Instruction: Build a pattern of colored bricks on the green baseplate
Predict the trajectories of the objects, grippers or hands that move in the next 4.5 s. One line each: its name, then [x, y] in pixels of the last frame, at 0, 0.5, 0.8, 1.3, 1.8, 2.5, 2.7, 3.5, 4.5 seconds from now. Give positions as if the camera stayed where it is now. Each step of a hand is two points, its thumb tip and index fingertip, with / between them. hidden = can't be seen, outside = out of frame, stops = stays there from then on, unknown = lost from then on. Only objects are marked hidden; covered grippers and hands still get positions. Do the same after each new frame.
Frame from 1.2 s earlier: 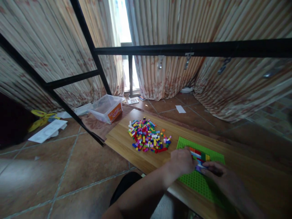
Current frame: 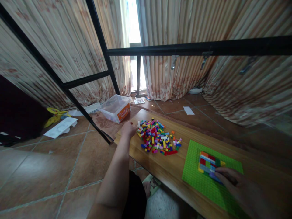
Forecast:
white brick: [139, 123] [139, 123] [139, 122] [207, 147] [216, 156] [218, 155] [221, 160] [214, 155] [223, 170]
small white brick: hidden hidden hidden hidden hidden [213, 164] [213, 166] hidden [212, 153]
small orange brick: hidden hidden hidden [211, 154] [214, 157] [219, 161] [220, 164] hidden [214, 165]
left hand: [135, 126]/[134, 125] [138, 128]/[139, 129] [138, 125]/[138, 126] [203, 148]/[199, 148] [226, 160]/[220, 164] [226, 158]/[219, 163] [227, 161]/[222, 165] [224, 159]/[218, 165] [215, 154]/[215, 158]
right hand: [215, 174]/[214, 173] [215, 173]/[215, 171] [214, 170]/[213, 171] [215, 157]/[208, 157] [223, 162]/[216, 166] [225, 160]/[219, 165] [230, 161]/[224, 164] [225, 157]/[221, 166] [222, 157]/[214, 161]

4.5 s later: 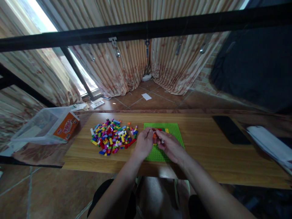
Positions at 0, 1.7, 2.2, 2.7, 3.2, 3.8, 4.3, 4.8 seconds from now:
white brick: [161, 140] hidden hidden hidden [173, 134] [174, 139] [158, 142] [155, 143]
small white brick: [154, 130] hidden hidden hidden hidden [147, 134] [147, 140] [149, 141]
left hand: [155, 130]/[157, 133] [139, 126]/[141, 122] [135, 124]/[138, 120] [123, 121]/[129, 117] [146, 131]/[151, 133] [150, 138]/[153, 135] [147, 143]/[152, 144] [152, 144]/[153, 144]

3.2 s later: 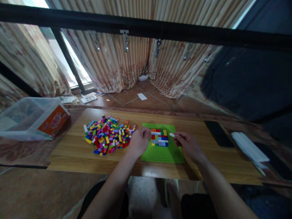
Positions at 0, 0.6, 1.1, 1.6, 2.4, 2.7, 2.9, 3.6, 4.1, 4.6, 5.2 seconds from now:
white brick: [172, 135] [173, 141] [158, 143] [154, 143] [156, 143] stops
small white brick: hidden [146, 134] [146, 140] [148, 141] [149, 142] [150, 142] [151, 143] [154, 144] stops
left hand: [147, 131]/[151, 134] [149, 138]/[152, 136] [147, 143]/[151, 144] [151, 144]/[152, 145] [154, 143]/[153, 145] [154, 143]/[152, 145] [154, 144]/[153, 146] [115, 131]/[120, 129] [125, 133]/[125, 133] [119, 134]/[123, 131] [122, 134]/[123, 130]
right hand: [174, 135]/[173, 137] [175, 140]/[173, 142] [162, 142]/[159, 144] [157, 142]/[155, 144] [159, 140]/[164, 132] [158, 140]/[162, 132] [158, 140]/[161, 132] [158, 139]/[160, 132] [158, 139]/[160, 132] [161, 137]/[161, 132] [175, 130]/[175, 126]

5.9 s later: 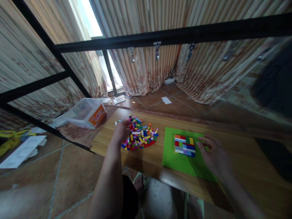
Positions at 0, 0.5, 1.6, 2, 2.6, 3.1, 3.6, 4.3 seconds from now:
left hand: [128, 127]/[132, 124] [120, 131]/[123, 127] [127, 133]/[129, 129] [128, 134]/[131, 130] [139, 131]/[139, 132] [145, 134]/[144, 137] [135, 144]/[138, 140] [137, 136]/[140, 135]
right hand: [199, 142]/[198, 140] [195, 145]/[195, 143] [193, 146]/[192, 145] [192, 146]/[192, 145] [191, 143]/[188, 141] [186, 149]/[182, 147] stops

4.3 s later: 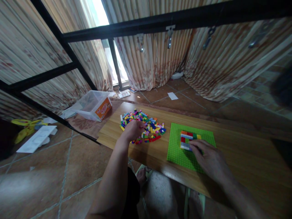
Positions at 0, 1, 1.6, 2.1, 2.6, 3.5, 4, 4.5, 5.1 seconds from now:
light purple brick: hidden hidden [191, 146] [208, 151] [200, 150] [197, 150] stops
left hand: [142, 130]/[145, 129] [140, 131]/[141, 131] [194, 149]/[191, 150] [185, 140]/[185, 140] [185, 142]/[182, 135] [184, 141]/[182, 135] [182, 141]/[182, 137] [185, 145]/[184, 137] [185, 143]/[183, 131]
right hand: [191, 146]/[188, 145] [190, 146]/[186, 145] [192, 152]/[189, 145] [210, 154]/[207, 151] [204, 153]/[200, 149] [204, 142]/[207, 138] [198, 142]/[205, 136] [200, 142]/[203, 136] [203, 139]/[202, 131]

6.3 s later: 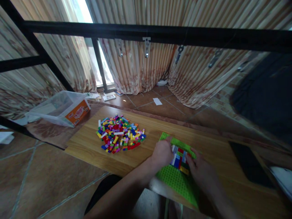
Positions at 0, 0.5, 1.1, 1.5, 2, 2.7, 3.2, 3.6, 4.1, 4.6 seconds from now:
green baseplate with brick pattern: [178, 164] [166, 158] [171, 164] [171, 159] [164, 153] stops
white brick: hidden [170, 146] [176, 152] [172, 148] [168, 143] stops
small white brick: hidden [174, 146] [180, 152] hidden hidden hidden hidden hidden hidden [174, 145]
light purple brick: [173, 148] [170, 150] [167, 153] [168, 145] [160, 141] stops
left hand: [172, 149]/[174, 142] [166, 136]/[168, 129] [163, 155]/[167, 146] [163, 146]/[166, 136] [150, 129]/[152, 125] [142, 134]/[143, 135] [129, 132]/[134, 130] [131, 135]/[134, 130] [133, 136]/[134, 133] [146, 140]/[146, 140]
right hand: [187, 155]/[187, 150] [181, 156]/[179, 155] [181, 161]/[179, 159] [177, 151]/[179, 152] [169, 145]/[169, 145] [171, 146]/[172, 147] [171, 146]/[171, 147] [171, 146]/[171, 147] [171, 146]/[171, 147] [175, 141]/[174, 136]

